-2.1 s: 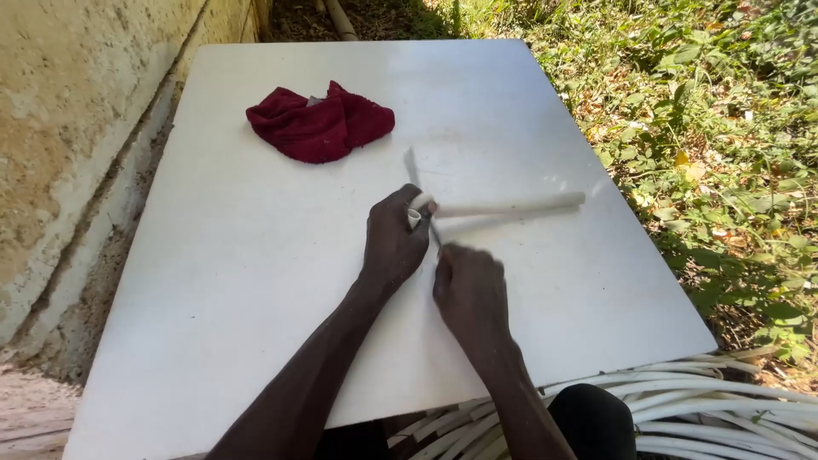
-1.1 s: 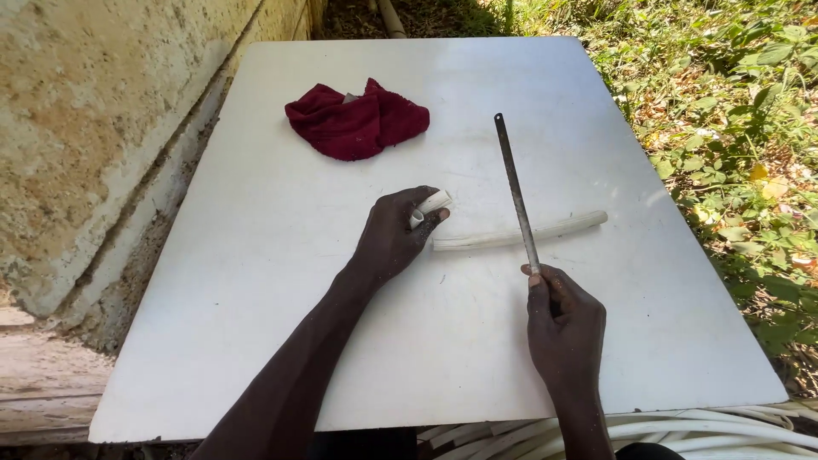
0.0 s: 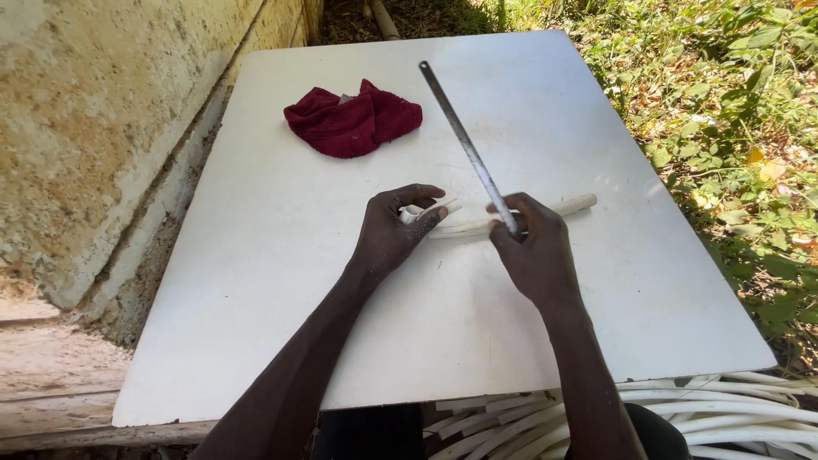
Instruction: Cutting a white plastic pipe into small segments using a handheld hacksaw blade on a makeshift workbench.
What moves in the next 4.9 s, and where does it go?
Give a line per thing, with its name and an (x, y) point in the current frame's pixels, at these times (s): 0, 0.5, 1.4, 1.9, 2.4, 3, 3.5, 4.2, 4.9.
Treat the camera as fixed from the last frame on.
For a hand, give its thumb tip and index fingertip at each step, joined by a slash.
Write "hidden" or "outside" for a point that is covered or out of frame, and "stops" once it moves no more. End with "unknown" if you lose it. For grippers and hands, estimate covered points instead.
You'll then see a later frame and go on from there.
hacksaw blade: (472, 152) (434, 161) (433, 170) (487, 211) (475, 224) (471, 222) (472, 220) (473, 222) (472, 213)
short white pipe segments: (427, 211) (424, 215) (439, 225) (439, 228) (443, 226) (401, 188) (404, 199) hidden hidden
left hand: (441, 211)/(443, 194) (437, 199)/(437, 182) (445, 237)/(452, 215) (449, 235)/(448, 216) (449, 234)/(449, 215) (404, 196)/(403, 142) (430, 189)/(428, 201) (456, 237)/(467, 238) (458, 244)/(473, 236)
right hand: (501, 225)/(491, 213) (470, 224)/(464, 206) (471, 227)/(466, 206) (509, 274)/(508, 257) (493, 290)/(491, 290) (496, 291)/(496, 280) (497, 289)/(498, 279) (494, 296)/(495, 278) (493, 279)/(492, 268)

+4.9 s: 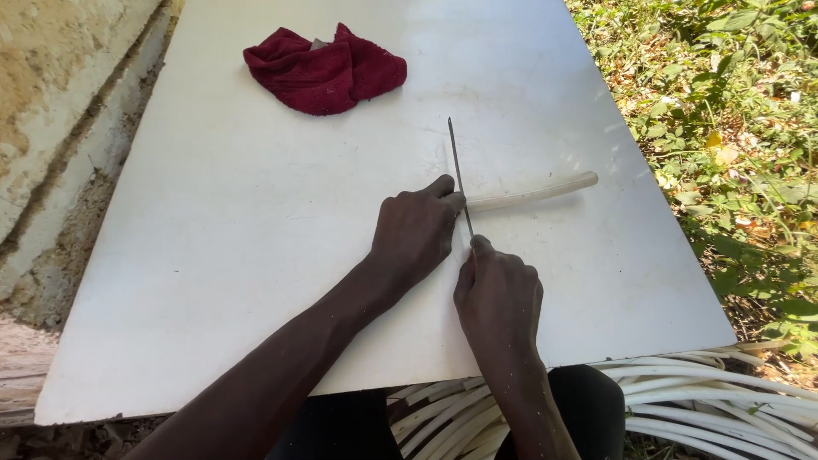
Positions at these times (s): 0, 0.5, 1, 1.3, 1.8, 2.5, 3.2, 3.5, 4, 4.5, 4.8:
hacksaw blade: (461, 185) (466, 202) (471, 212) (462, 186) (466, 209) (459, 190) (449, 164) (458, 179) (486, 195) (466, 212) (464, 208)
left hand: (444, 218)/(459, 210) (445, 215)/(460, 209) (447, 221)/(451, 222) (446, 216)/(460, 210) (446, 215)/(462, 210) (442, 216)/(458, 210) (448, 212)/(458, 210) (441, 215)/(448, 219) (443, 207)/(443, 212) (445, 207)/(457, 204) (448, 209)/(457, 203)
right hand: (481, 258)/(479, 245) (490, 282)/(484, 269) (487, 293)/(490, 276) (483, 261)/(479, 251) (490, 292)/(484, 282) (480, 262)/(477, 256) (470, 223)/(463, 229) (480, 246)/(477, 260) (505, 279)/(498, 250) (490, 283)/(484, 251) (486, 290)/(474, 246)

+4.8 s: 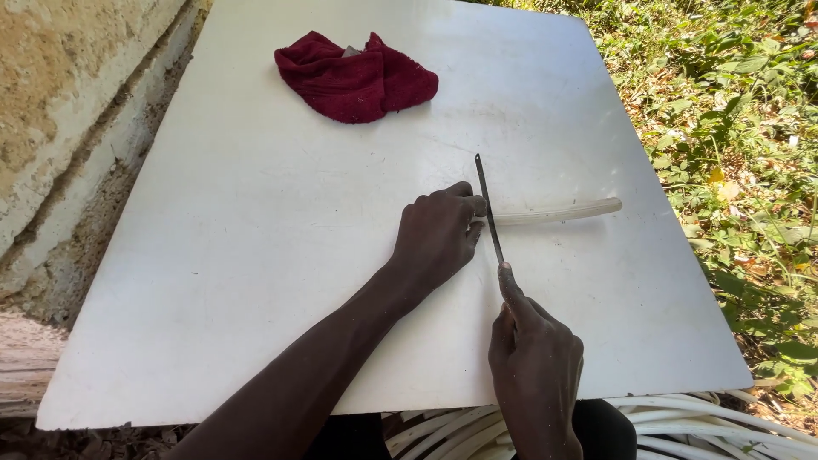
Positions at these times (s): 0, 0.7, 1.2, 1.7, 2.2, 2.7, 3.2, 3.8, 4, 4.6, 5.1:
hacksaw blade: (493, 226) (490, 206) (492, 218) (480, 180) (490, 215) (489, 210) (477, 181) (496, 220) (491, 186) (495, 214) (490, 183)
right hand: (511, 313)/(501, 267) (504, 301)/(492, 252) (512, 308)/(498, 253) (499, 256)/(484, 208) (508, 309)/(495, 252) (506, 305)/(490, 253) (497, 254)/(484, 219) (518, 311)/(504, 257) (508, 268)/(490, 217) (515, 299)/(501, 249) (512, 263)/(491, 215)

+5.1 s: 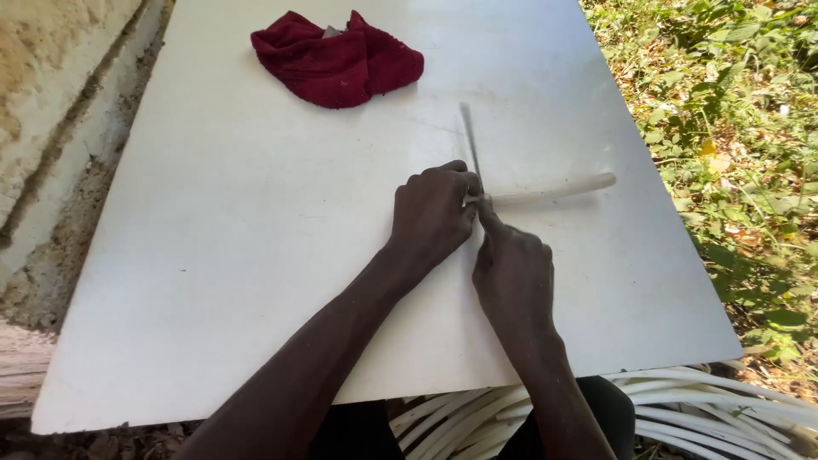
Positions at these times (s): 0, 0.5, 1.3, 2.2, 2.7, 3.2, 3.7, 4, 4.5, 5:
hacksaw blade: (477, 166) (485, 210) (489, 220) (487, 210) (506, 198) (528, 195) (523, 198) (529, 146) (514, 121) (514, 154)
long white plastic pipe: (532, 194) (532, 196) (534, 193) (525, 190) (545, 184) (571, 180) (562, 175) (563, 176) (547, 166) (541, 165)
short white pipe segments: hidden hidden hidden (451, 192) (429, 186) (496, 159) (488, 155) (491, 157) (479, 153) (469, 148)
left hand: (469, 203)/(475, 208) (464, 211)/(473, 200) (473, 207)/(478, 198) (475, 197)/(479, 171) (468, 165)/(464, 176) (539, 147)/(512, 190) (526, 140)/(507, 186) (529, 145)/(504, 193) (517, 139)/(499, 188) (500, 135)/(495, 179)
right hand: (501, 247)/(479, 199) (507, 310)/(493, 258) (515, 325)/(499, 259) (507, 288)/(514, 233) (516, 286)/(513, 254) (525, 288)/(530, 249) (529, 290)/(525, 273) (531, 229)/(515, 238) (530, 200)/(512, 216) (522, 238)/(505, 253)

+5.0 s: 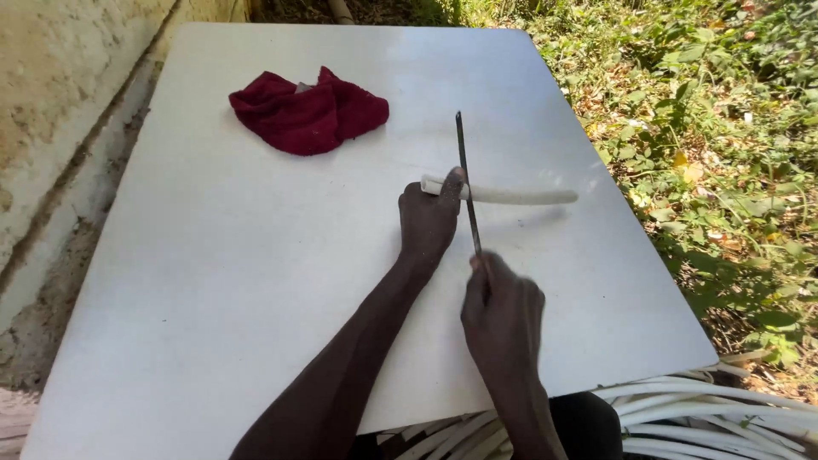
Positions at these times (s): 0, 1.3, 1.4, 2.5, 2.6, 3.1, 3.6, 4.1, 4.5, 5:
hacksaw blade: (469, 189) (466, 212) (471, 184) (467, 158) (466, 168) (477, 174) (479, 212) (483, 158) (486, 154) (480, 150)
long white plastic pipe: (500, 195) (495, 195) (506, 202) (513, 207) (509, 199) (519, 209) (509, 200) (527, 218) (527, 214) (526, 198)
short white pipe segments: (432, 185) (429, 182) (440, 190) (446, 196) (442, 192) (451, 196) (442, 188) (462, 206) (460, 202) hidden
left hand: (458, 172)/(460, 211) (455, 168)/(450, 209) (461, 177)/(459, 208) (478, 187)/(465, 225) (473, 181)/(463, 220) (484, 187)/(466, 219) (468, 178)/(465, 209) (507, 199)/(485, 230) (496, 178)/(478, 230) (486, 172)/(471, 225)
right hand: (484, 266)/(470, 281) (483, 292)/(473, 309) (485, 256)/(472, 277) (491, 225)/(479, 232) (494, 235)/(481, 245) (499, 241)/(497, 267) (505, 294)/(489, 308) (502, 235)/(489, 244) (502, 232)/(491, 234) (492, 234)/(483, 230)

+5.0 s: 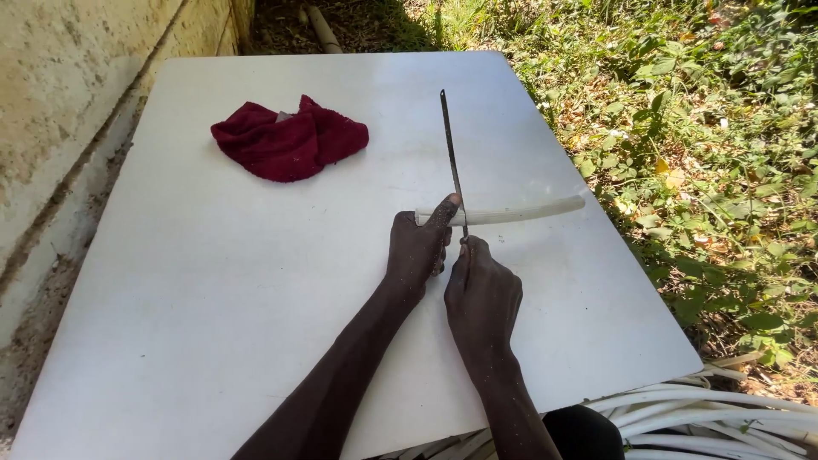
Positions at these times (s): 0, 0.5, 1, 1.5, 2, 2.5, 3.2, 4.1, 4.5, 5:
hacksaw blade: (455, 170) (457, 184) (447, 199) (454, 205) (467, 214) (459, 232) (440, 209) (428, 200) (416, 239) (444, 210)
long white plastic pipe: (501, 216) (503, 232) (504, 238) (501, 226) (513, 251) (495, 237) (476, 238) (456, 200) (487, 248) (487, 248)
left hand: (460, 192)/(449, 244) (470, 221)/(461, 237) (455, 250)/(451, 236) (452, 241)/(454, 222) (462, 249)/(461, 243) (451, 238)/(445, 240) (437, 234)/(435, 236) (422, 205)/(421, 214) (426, 202)/(422, 209) (435, 203)/(435, 218)
right hand: (471, 252)/(463, 248) (477, 259)/(469, 259) (481, 261)/(476, 262) (491, 268)/(487, 264) (488, 281)/(483, 280) (486, 301)/(481, 319) (465, 277)/(457, 301) (462, 278)/(458, 280) (452, 298)/(448, 310) (478, 275)/(467, 283)

